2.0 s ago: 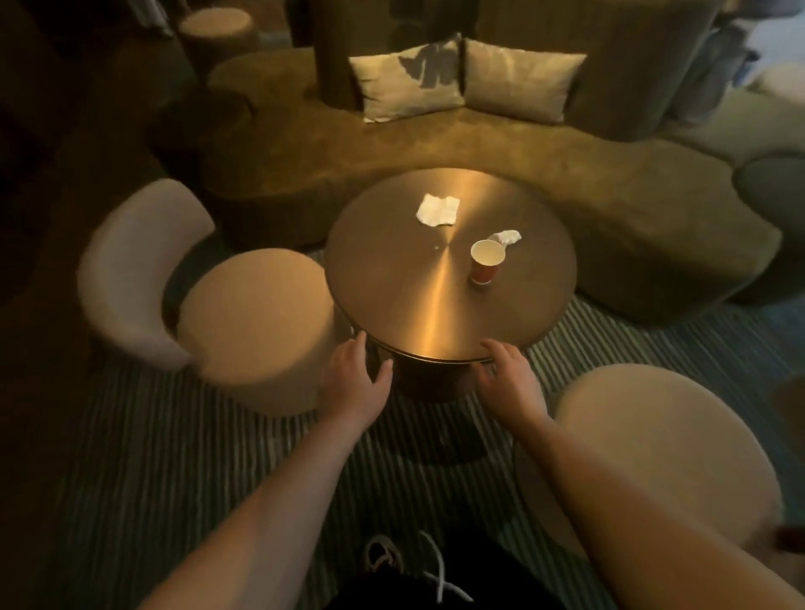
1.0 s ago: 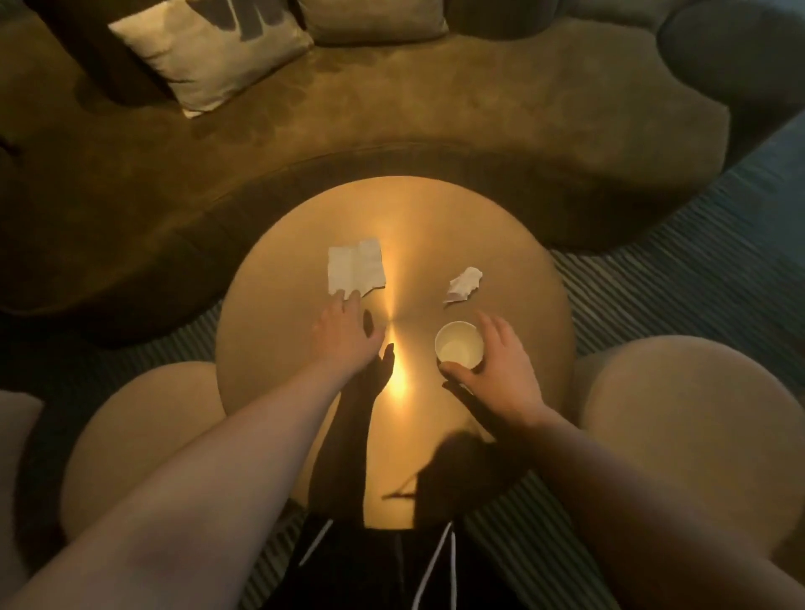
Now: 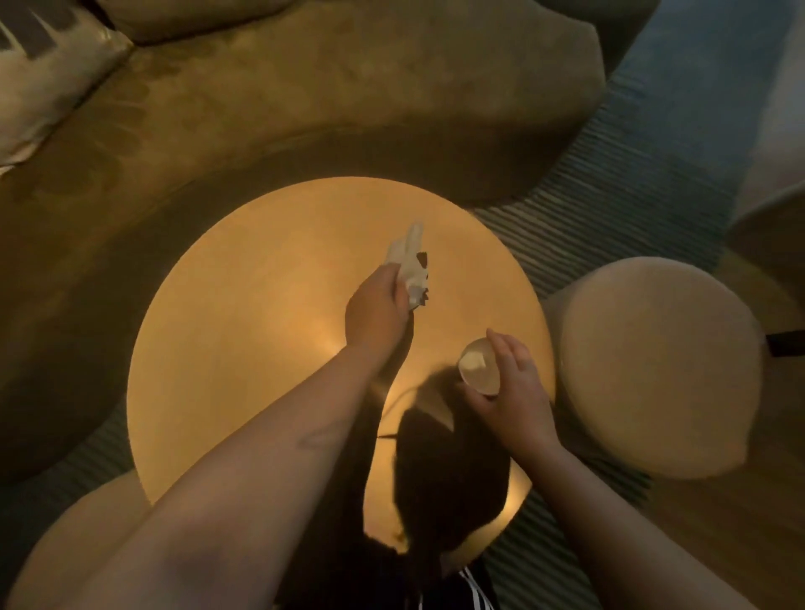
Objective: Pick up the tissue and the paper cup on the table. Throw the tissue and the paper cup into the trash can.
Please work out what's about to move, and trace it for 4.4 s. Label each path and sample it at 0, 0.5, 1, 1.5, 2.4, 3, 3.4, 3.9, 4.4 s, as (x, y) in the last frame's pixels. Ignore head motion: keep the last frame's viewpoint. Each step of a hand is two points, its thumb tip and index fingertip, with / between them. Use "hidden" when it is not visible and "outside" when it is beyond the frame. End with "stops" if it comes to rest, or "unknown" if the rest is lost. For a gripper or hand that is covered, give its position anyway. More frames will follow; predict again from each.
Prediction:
white paper tissues: (409, 265) (426, 265) (438, 302) (584, 429) outside outside outside outside outside
red paper cup: (481, 367) (490, 358) (513, 361) (683, 500) outside outside outside outside outside
left hand: (404, 278)/(404, 272) (410, 297)/(419, 269) (423, 315)/(418, 307) (578, 445)/(567, 419) outside outside outside outside outside
right hand: (460, 383)/(490, 324) (467, 375)/(499, 316) (492, 380)/(526, 320) (654, 527)/(737, 472) outside outside outside outside outside

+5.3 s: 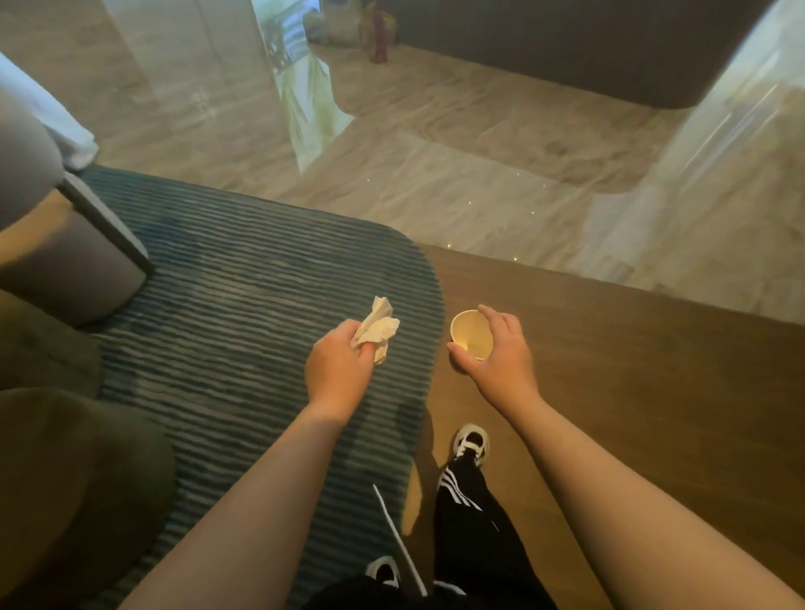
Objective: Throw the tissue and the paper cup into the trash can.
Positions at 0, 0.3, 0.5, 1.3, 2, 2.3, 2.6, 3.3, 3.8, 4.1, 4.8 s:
white paper tissues: (377, 328) (442, 228) (475, 169) (463, 74) (436, 15) outside outside outside outside outside outside
red paper cup: (472, 335) (511, 244) (541, 195) (508, 93) (468, 23) (448, 0) outside outside outside outside outside
left hand: (370, 337)/(371, 347) (437, 234)/(437, 242) (471, 174)/(470, 181) (461, 78)/(460, 87) (436, 21)/(440, 24) (421, 5)/(426, 4) (391, 2)/(397, 2) outside outside outside outside
right hand: (450, 340)/(479, 301) (499, 243)/(520, 215) (531, 191)/(547, 169) (502, 85)/(510, 72) (466, 16)/(467, 6) outside outside outside outside outside outside

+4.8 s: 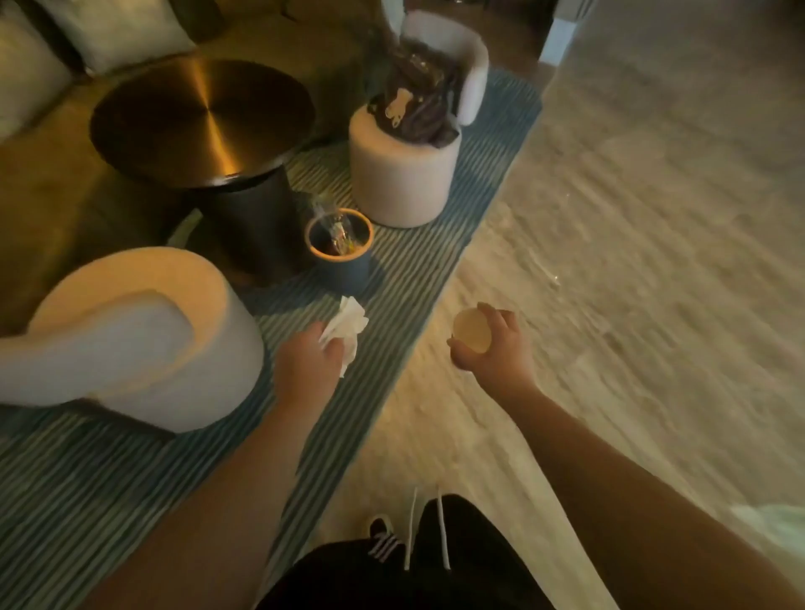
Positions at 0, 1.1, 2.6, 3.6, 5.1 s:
white paper tissues: (345, 328) (326, 184) hidden hidden hidden
red paper cup: (470, 331) (371, 155) (351, 142) hidden hidden
left hand: (333, 339)/(328, 347) (322, 186)/(322, 192) (297, 140)/(267, 146) (92, 449)/(60, 515) unknown
right hand: (449, 339)/(478, 301) (364, 157)/(366, 146) (347, 129)/(340, 118) (81, 356)/(46, 359) outside

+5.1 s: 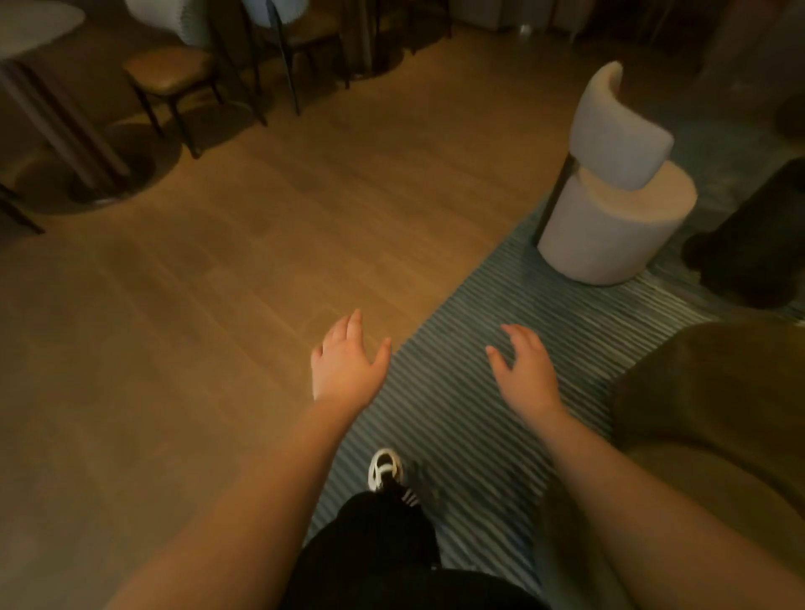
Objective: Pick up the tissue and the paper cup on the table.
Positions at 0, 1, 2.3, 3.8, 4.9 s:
left hand: (386, 335)/(356, 307) (493, 37)/(479, 31) outside outside outside
right hand: (488, 344)/(501, 324) (536, 44)/(545, 41) outside outside outside

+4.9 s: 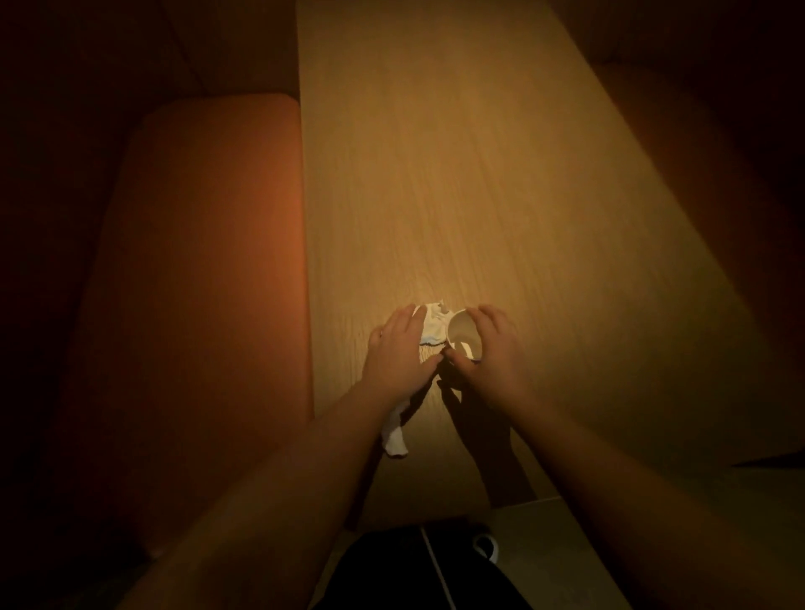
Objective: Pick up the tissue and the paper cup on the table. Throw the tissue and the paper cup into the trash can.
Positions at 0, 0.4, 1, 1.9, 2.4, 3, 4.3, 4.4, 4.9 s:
crumpled white tissues: (428, 330) (411, 380) (409, 391) (579, 458) outside hidden hidden hidden hidden
red paper cup: (465, 333) (474, 340) (477, 367) (658, 512) outside hidden hidden hidden hidden
left hand: (441, 350)/(421, 302) (432, 323)/(439, 311) (420, 431)/(402, 368) (569, 462)/(578, 441) outside unknown
right hand: (448, 347)/(470, 305) (457, 352)/(477, 310) (460, 383)/(480, 336) (627, 517)/(689, 491) outside unknown

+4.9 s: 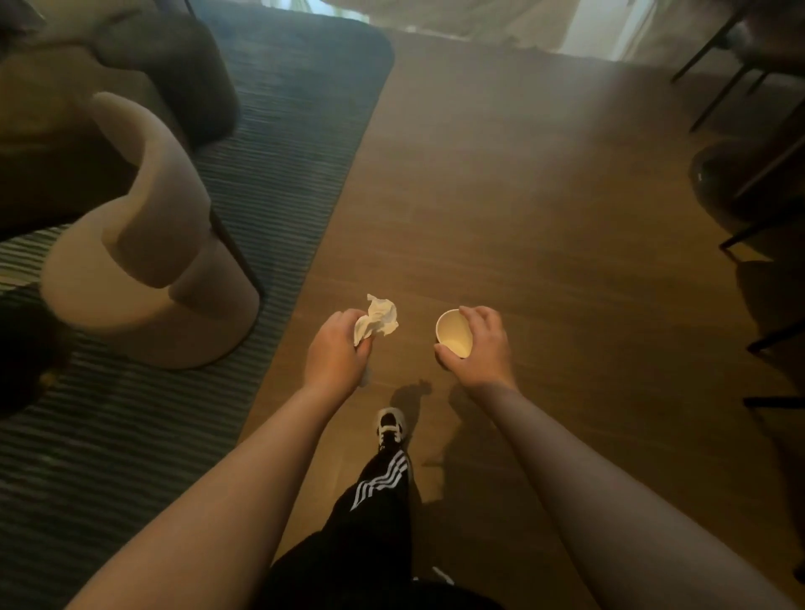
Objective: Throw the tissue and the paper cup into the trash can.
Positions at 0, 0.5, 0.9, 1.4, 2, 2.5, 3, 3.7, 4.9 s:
crumpled white tissues: (376, 319) (414, 133) (453, 59) (471, 6) outside outside outside outside outside
red paper cup: (454, 333) (481, 145) (511, 62) (517, 11) outside outside outside outside outside
left hand: (374, 329)/(370, 318) (411, 138)/(408, 137) (451, 63)/(448, 65) (470, 8)/(466, 10) outside outside outside outside outside
right hand: (437, 340)/(461, 302) (466, 150)/(488, 128) (501, 66)/(515, 49) (509, 13)/outside outside outside outside outside outside

